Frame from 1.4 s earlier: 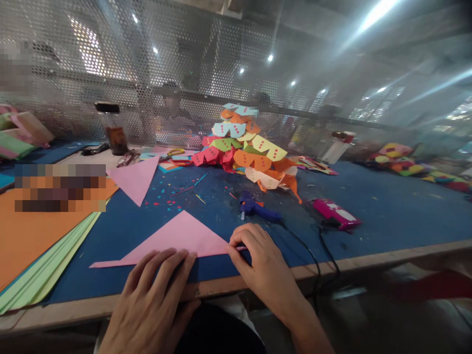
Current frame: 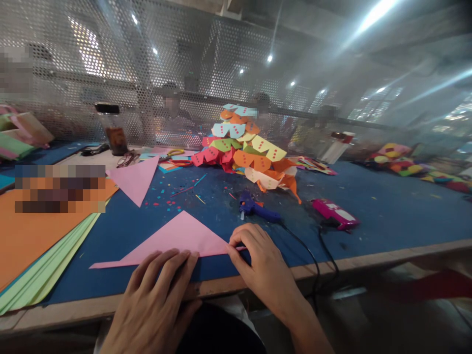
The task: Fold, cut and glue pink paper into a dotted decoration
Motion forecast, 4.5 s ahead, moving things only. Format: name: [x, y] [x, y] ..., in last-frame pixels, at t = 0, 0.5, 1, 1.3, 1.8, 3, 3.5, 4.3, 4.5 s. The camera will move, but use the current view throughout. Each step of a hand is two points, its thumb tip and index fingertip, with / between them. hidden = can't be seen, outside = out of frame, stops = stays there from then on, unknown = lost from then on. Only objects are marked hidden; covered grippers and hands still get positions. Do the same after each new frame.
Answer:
left hand: [192, 285]/[198, 254] [193, 283]/[201, 254] [199, 283]/[202, 256] [203, 282]/[203, 253] [199, 285]/[203, 254] [199, 281]/[205, 254] stops
right hand: [233, 244]/[232, 249] [234, 244]/[233, 251] [232, 244]/[233, 250] [226, 241]/[228, 247] [211, 249]/[215, 254] [215, 250]/[215, 253] [232, 250]/[228, 252] [248, 242]/[247, 248] [227, 250]/[226, 255]

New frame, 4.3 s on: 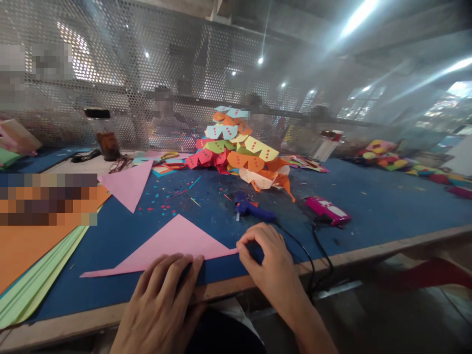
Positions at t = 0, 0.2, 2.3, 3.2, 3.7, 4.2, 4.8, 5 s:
left hand: [196, 287]/[202, 256] [194, 284]/[201, 257] [139, 291]/[148, 266] [156, 264]/[159, 257] [156, 265]/[158, 259] [156, 263]/[159, 259] [156, 263]/[159, 256] [155, 265]/[164, 256]
right hand: [244, 242]/[243, 248] [222, 252]/[222, 257] [218, 254]/[217, 258] [214, 257]/[213, 259] [206, 254]/[205, 257] [206, 252]/[206, 258] [208, 251]/[211, 253] [209, 250]/[211, 253]

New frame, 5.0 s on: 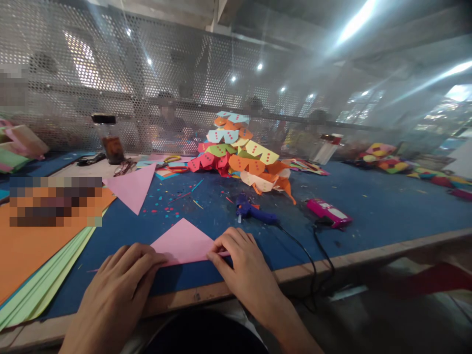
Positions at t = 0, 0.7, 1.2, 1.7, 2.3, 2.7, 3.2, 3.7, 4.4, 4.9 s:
left hand: [160, 265]/[168, 258] [175, 291]/[173, 260] [190, 303]/[183, 261] [190, 299]/[187, 259] [190, 300]/[187, 261] [191, 300]/[187, 260] [191, 298]/[188, 258] stops
right hand: [212, 253]/[214, 255] [213, 251]/[214, 255] [214, 251]/[215, 255] [208, 249]/[208, 256] [193, 253]/[195, 258] [202, 252]/[202, 257] [227, 252]/[222, 255] [242, 250]/[238, 253] [253, 244]/[245, 246] [223, 253]/[217, 257]

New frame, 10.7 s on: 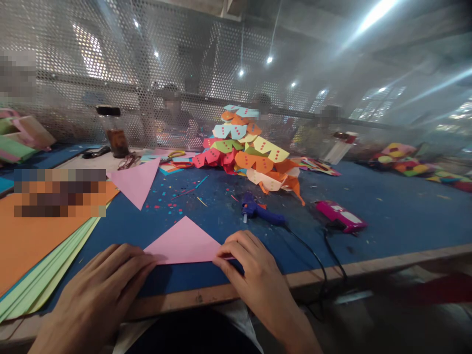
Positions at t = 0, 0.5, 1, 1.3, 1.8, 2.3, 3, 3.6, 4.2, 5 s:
left hand: [145, 277]/[157, 262] [150, 274]/[158, 261] [154, 271]/[156, 261] [153, 270]/[154, 262] [155, 260]/[154, 257] [164, 291]/[170, 260] [185, 307]/[180, 259] stops
right hand: [218, 256]/[219, 259] [219, 255]/[219, 260] [219, 254]/[219, 261] [219, 254]/[221, 261] [220, 249]/[224, 253] [222, 249]/[225, 254] [212, 255]/[211, 258] [193, 267]/[183, 260] [192, 264]/[183, 264] [191, 252]/[190, 257]

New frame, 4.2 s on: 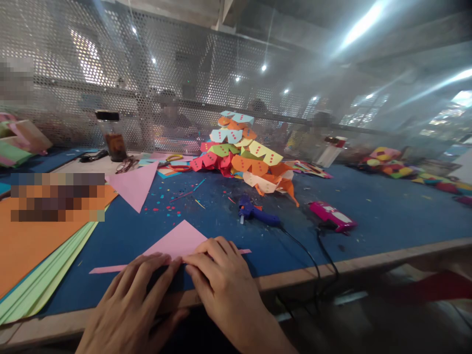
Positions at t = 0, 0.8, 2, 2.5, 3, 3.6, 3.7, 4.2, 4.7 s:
left hand: [182, 305]/[178, 260] [185, 304]/[180, 261] [183, 303]/[180, 259] [183, 302]/[180, 258] [184, 303]/[180, 258] [178, 298]/[183, 259] [178, 299]/[184, 260] [185, 298]/[185, 259] [186, 295]/[188, 261]
right hand: [191, 264]/[182, 264] [190, 253]/[188, 258] [227, 255]/[220, 257] [244, 253]/[238, 255] [249, 251]/[244, 254] [211, 265]/[202, 266] [209, 264]/[201, 267] stops

